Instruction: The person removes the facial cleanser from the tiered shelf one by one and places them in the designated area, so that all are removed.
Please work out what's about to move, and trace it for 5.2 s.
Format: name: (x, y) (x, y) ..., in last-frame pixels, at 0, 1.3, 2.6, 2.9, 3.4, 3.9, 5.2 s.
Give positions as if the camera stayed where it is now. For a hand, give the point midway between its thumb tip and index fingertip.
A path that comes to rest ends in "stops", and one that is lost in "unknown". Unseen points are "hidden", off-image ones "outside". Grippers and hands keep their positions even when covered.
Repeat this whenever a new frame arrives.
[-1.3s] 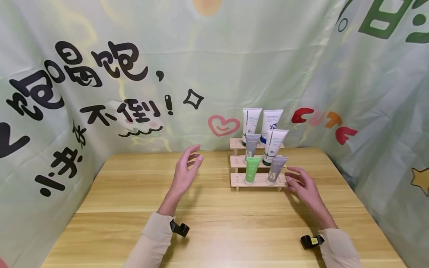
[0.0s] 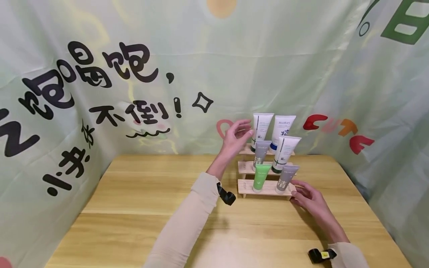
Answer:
white tube with dark green cap: (260, 130) (249, 130) (216, 162) (217, 165) (217, 170) (220, 173) (220, 176)
left hand: (256, 126) (251, 124) (216, 153) (217, 160) (218, 165) stops

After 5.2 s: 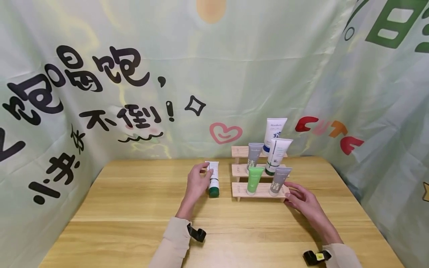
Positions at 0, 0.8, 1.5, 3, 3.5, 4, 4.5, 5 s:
white tube with blue band: (273, 134) (273, 134) (273, 134) (258, 123) (226, 133) (200, 158) (191, 170) (194, 177)
left hand: (214, 167) (236, 150) (267, 121) (258, 115) (229, 121) (200, 143) (192, 162) (194, 171)

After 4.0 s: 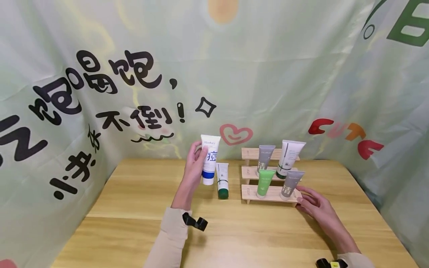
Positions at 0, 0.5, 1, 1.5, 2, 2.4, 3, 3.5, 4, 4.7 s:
white tube with blue band: (209, 159) (200, 170) (203, 178) (204, 180) stops
left hand: (209, 144) (202, 163) (204, 172) (205, 174) (204, 173) (202, 173) (216, 166) (237, 164) (257, 155) (266, 155)

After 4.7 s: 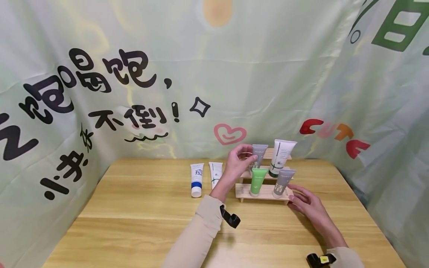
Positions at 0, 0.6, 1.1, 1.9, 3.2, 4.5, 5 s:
small gray tube: (258, 157) (248, 158) (230, 160) (199, 167) (179, 180) stops
left hand: (259, 154) (251, 153) (231, 155) (198, 159) (181, 175) (178, 176) (189, 168)

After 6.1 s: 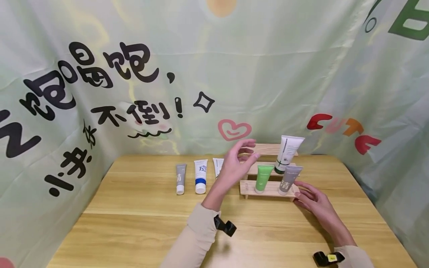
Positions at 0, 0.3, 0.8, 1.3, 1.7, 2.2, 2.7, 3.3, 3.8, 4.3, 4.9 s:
white tube with dark green cap: (286, 154) (286, 154) (286, 154) (287, 155) (287, 155) (286, 155) (280, 150) (252, 143) (232, 160) (218, 177) (223, 206)
left hand: (262, 148) (271, 141) (285, 138) (292, 143) (292, 147) (291, 147) (284, 143) (254, 132) (232, 147) (216, 163) (220, 188)

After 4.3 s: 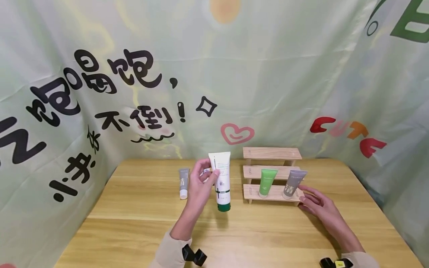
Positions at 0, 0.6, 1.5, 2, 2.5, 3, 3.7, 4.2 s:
white tube with dark green cap: (222, 181) (227, 211) (228, 229) (230, 230) (227, 236) stops
left hand: (219, 167) (223, 192) (228, 210) (225, 209) (228, 198) (256, 187) (271, 179) (263, 176)

